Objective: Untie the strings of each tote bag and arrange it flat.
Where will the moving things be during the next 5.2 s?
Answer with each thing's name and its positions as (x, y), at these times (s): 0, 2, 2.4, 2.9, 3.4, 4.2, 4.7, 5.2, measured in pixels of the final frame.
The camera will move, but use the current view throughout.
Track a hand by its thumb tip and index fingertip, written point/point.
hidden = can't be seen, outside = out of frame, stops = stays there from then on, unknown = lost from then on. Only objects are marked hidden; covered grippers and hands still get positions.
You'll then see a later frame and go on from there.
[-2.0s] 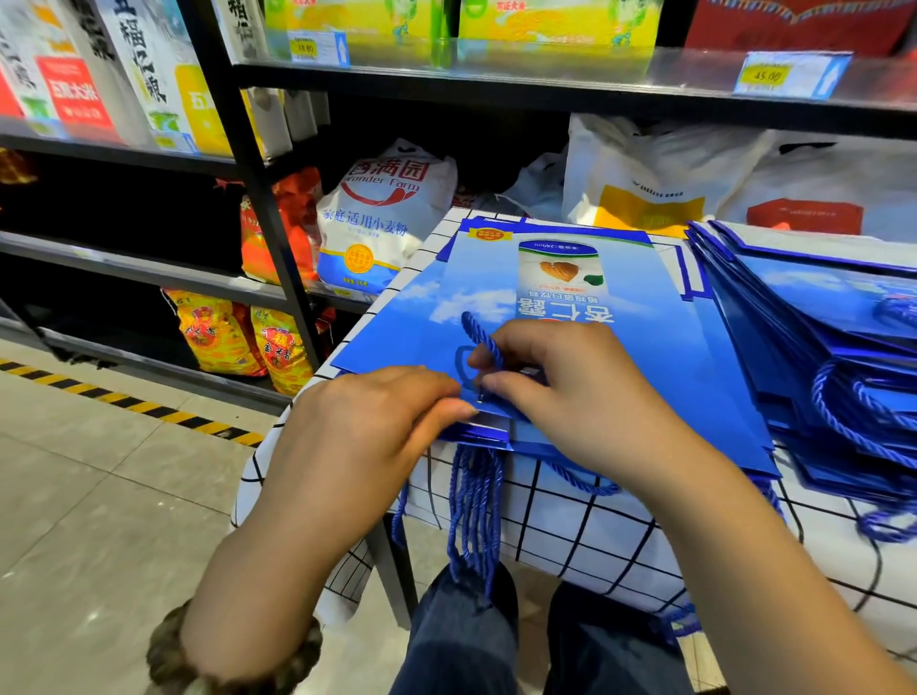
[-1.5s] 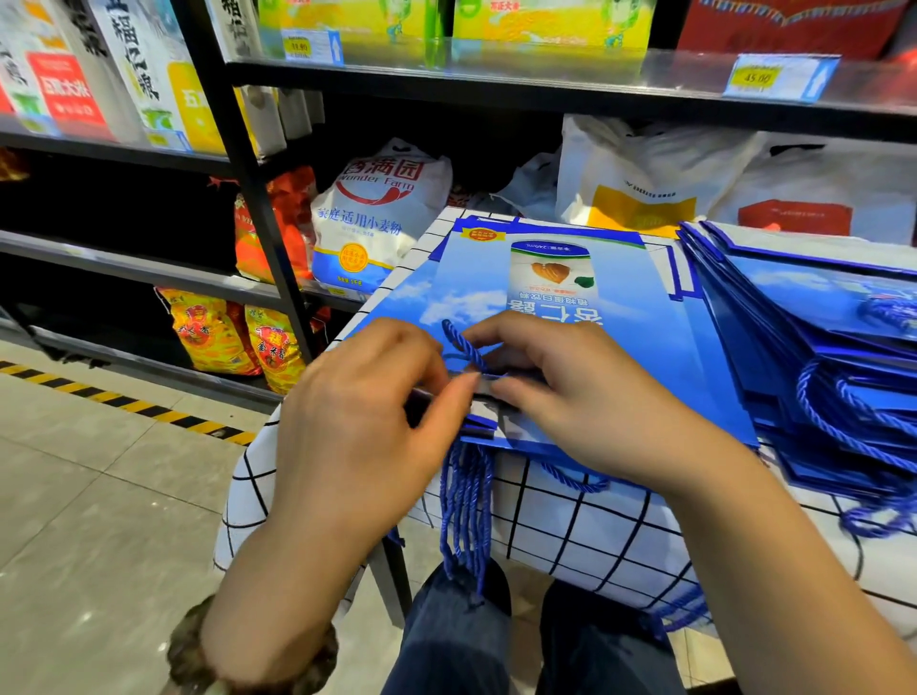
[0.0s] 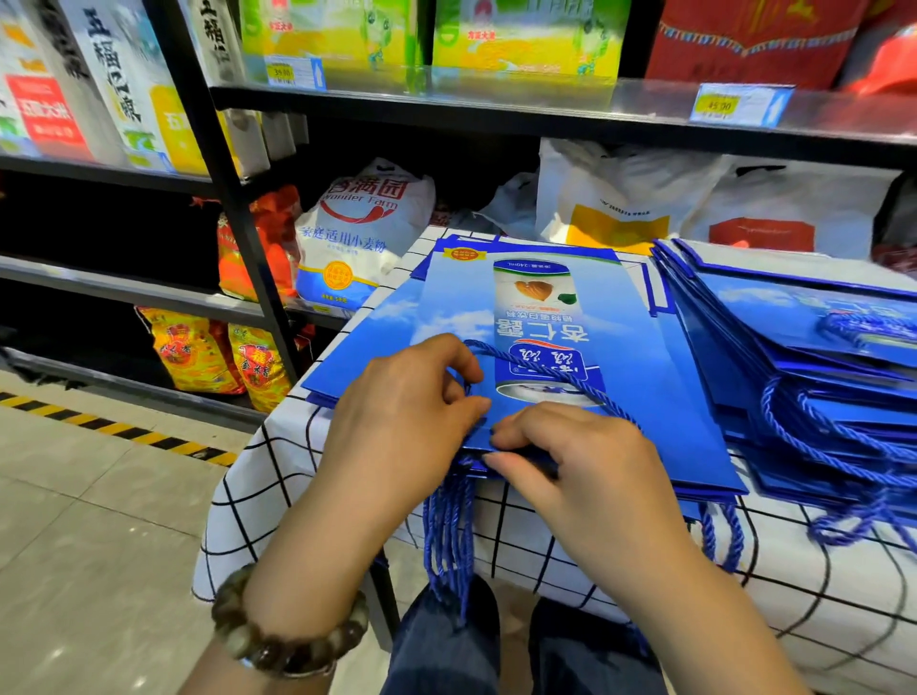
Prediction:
blue paper tote bag with rope handles: (552, 348) (760, 335) (771, 343) (781, 333) (767, 317) (770, 327) (775, 322) (772, 310)
left hand: (485, 389)/(473, 385) (632, 454)/(631, 391) (646, 365)/(606, 405) (626, 323)/(631, 372) (610, 384)/(610, 386) (604, 401)/(599, 391) (608, 382)/(602, 377) (567, 375)/(611, 370)
right hand: (479, 452)/(489, 448) (880, 358)/(913, 352) (776, 486)/(773, 471) (589, 466)/(613, 494) (659, 359)/(652, 355) (619, 345)/(623, 330) (615, 338)/(600, 324) (636, 371)/(583, 349)

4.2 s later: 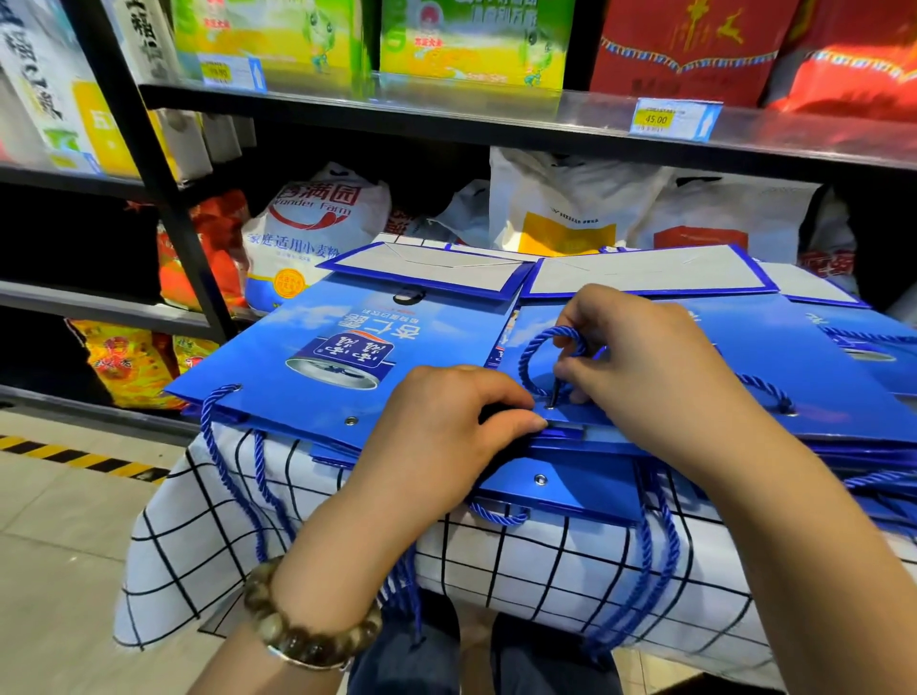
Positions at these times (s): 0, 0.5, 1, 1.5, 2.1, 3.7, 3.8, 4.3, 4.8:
blue paper tote bag with rope handles: (695, 337) (698, 333) (696, 322) (718, 326) (734, 327) (897, 87) outside outside (894, 207)
left hand: (542, 413)/(539, 403) (544, 395)/(540, 390) (503, 389)/(548, 382) (578, 382)/(546, 394) (577, 394)/(574, 405) unknown
right hand: (557, 356)/(557, 342) (551, 350)/(535, 337) (572, 382)/(518, 363) (568, 370)/(525, 333) (606, 374)/(554, 340) outside outside outside outside

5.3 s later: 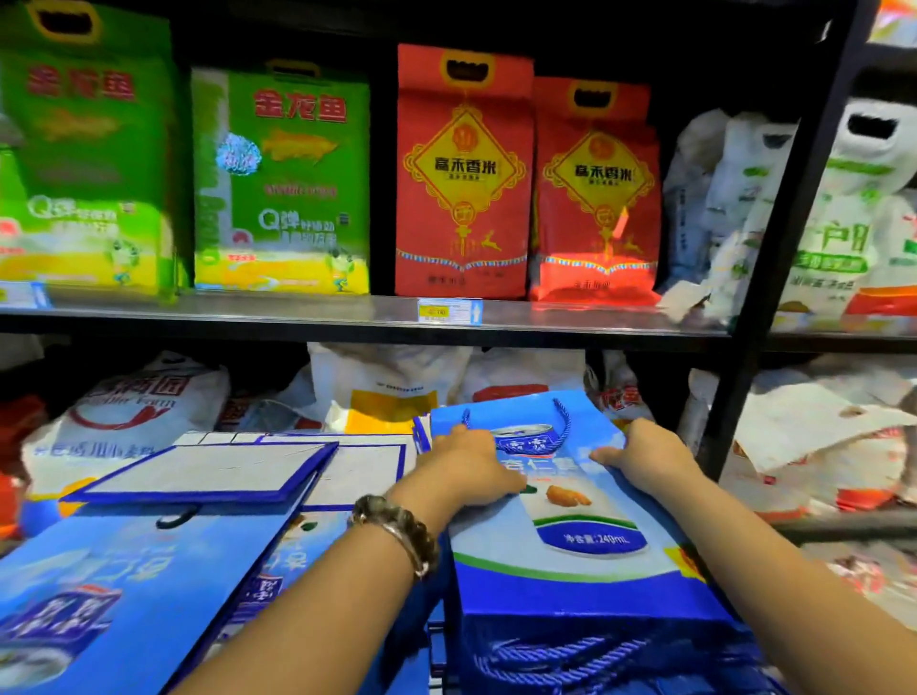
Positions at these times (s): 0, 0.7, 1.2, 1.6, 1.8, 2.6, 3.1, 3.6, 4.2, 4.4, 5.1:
blue paper tote bag with rope handles: (562, 487) (542, 503) (540, 473) stops
blue paper tote bag with rope handles: (122, 566) (122, 566) (122, 566) (79, 599) (115, 602) (210, 603) (202, 610) (148, 638) (163, 627) (173, 621) (200, 610)
left hand: (540, 480)/(501, 456) (572, 540)/(531, 497) (504, 558)/(514, 541) outside/(158, 619) outside/(202, 612) outside outside outside (121, 685)/outside (192, 596)/(223, 626) outside
right hand: (587, 448)/(623, 453) (523, 506)/(529, 463) (473, 472)/(459, 445) outside/(135, 637) outside/(112, 655) outside outside outside outside outside (238, 685)/outside

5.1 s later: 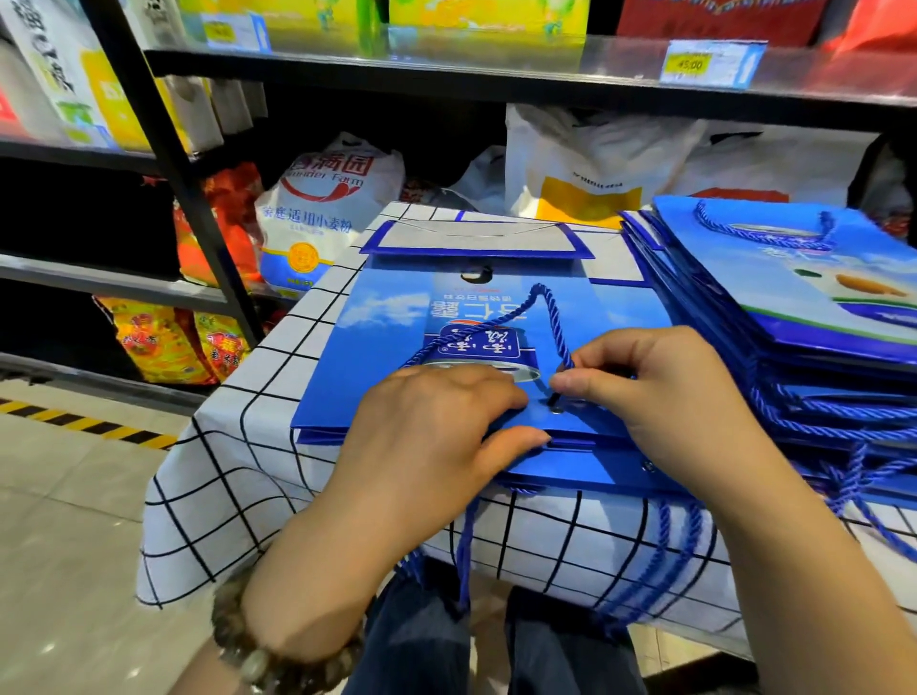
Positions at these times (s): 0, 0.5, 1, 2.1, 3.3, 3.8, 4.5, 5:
blue paper tote bag with rope handles: (470, 327) (473, 329) (472, 330) (470, 322) (478, 336) (500, 144) (514, 282) (519, 294)
left hand: (551, 431)/(523, 418) (549, 410)/(513, 408) (546, 397)/(513, 399) (520, 400)/(503, 429) (585, 421)/(553, 384) (441, 126)/(483, 141) (424, 358)/(455, 358) (468, 441)/(505, 447)
right hand: (538, 375)/(561, 386) (541, 374)/(561, 401) (548, 382)/(545, 362) (552, 397)/(501, 366) (638, 344)/(637, 342) (397, 419)/(448, 277) (627, 432)/(596, 367) (591, 431)/(638, 435)

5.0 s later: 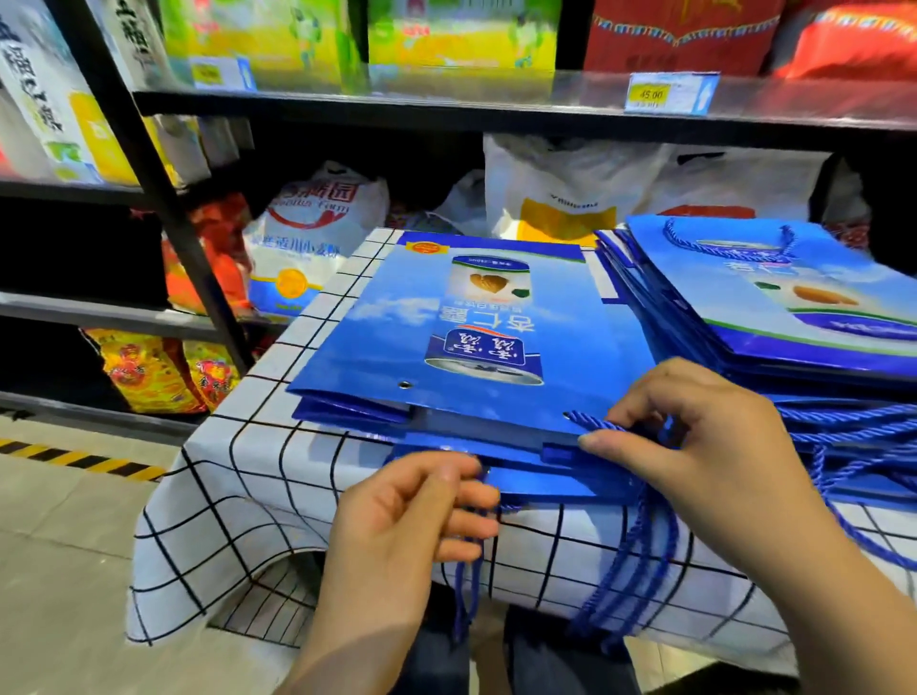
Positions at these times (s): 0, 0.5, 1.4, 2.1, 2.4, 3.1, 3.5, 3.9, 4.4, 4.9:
blue paper tote bag with rope handles: (484, 322) (482, 321) (458, 322) (470, 322) (472, 321) (479, 320) (481, 321) (483, 318) (480, 320) (482, 326)
left hand: (450, 460)/(484, 464) (627, 518)/(600, 564) (508, 396)/(482, 433) (393, 430)/(377, 371) (384, 412)/(376, 371) (428, 416)/(409, 424) (410, 404)/(398, 426) (416, 432)/(405, 445) (404, 434)/(398, 438) (352, 341)/(343, 372)
right hand: (565, 445)/(609, 447) (579, 355)/(581, 334) (469, 349)/(473, 340) (407, 369)/(404, 372) (408, 383)/(414, 400) (427, 383)/(417, 386) (424, 377)/(416, 379) (440, 371)/(408, 348) (415, 383)/(415, 382) (582, 333)/(618, 356)

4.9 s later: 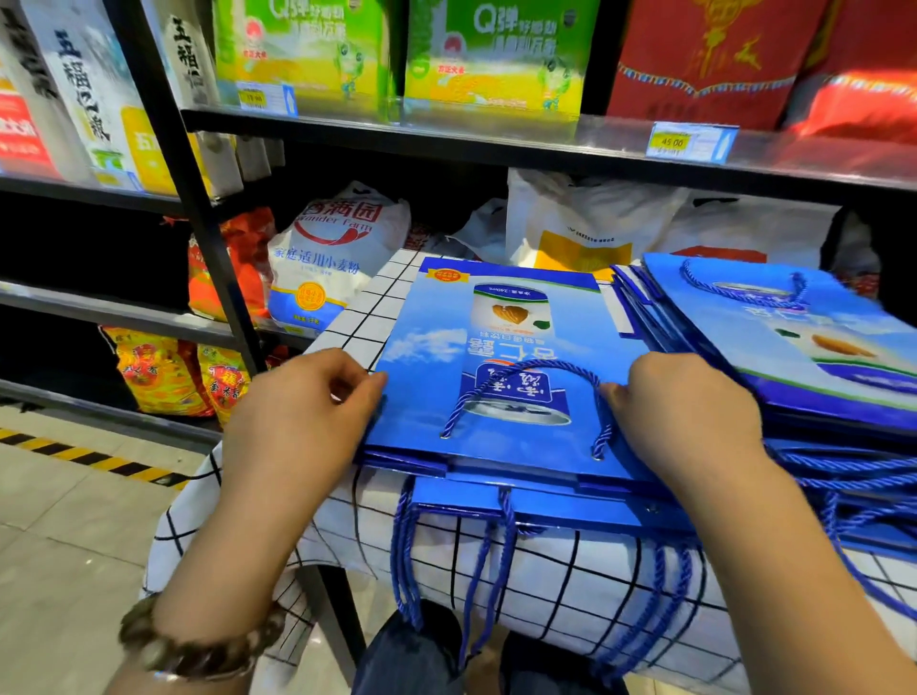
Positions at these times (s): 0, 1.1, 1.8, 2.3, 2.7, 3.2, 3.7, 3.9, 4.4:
blue paper tote bag with rope handles: (509, 355) (458, 258) (698, 67) (829, 306) (802, 333) (772, 347) (793, 334) (795, 321) (795, 321)
blue paper tote bag with rope handles: (545, 504) (545, 504) (545, 504) (545, 504) (545, 504) (545, 504) (545, 504) (545, 504) (550, 398)
left hand: (384, 362)/(374, 391) (340, 302)/(338, 282) outside/(516, 19) (698, 267)/(699, 265) (653, 268)/(676, 283) (800, 398)/(754, 357) (769, 343)/(757, 335) (680, 424)/(698, 388) (477, 510)/(437, 553)
right hand: (601, 368)/(635, 392) (577, 272)/(606, 332) (880, 34)/(891, 27) (905, 281)/outside (849, 304)/(876, 283) (762, 365)/(752, 333) (757, 352)/(760, 331) (796, 313)/(805, 304) (530, 555)/(524, 528)

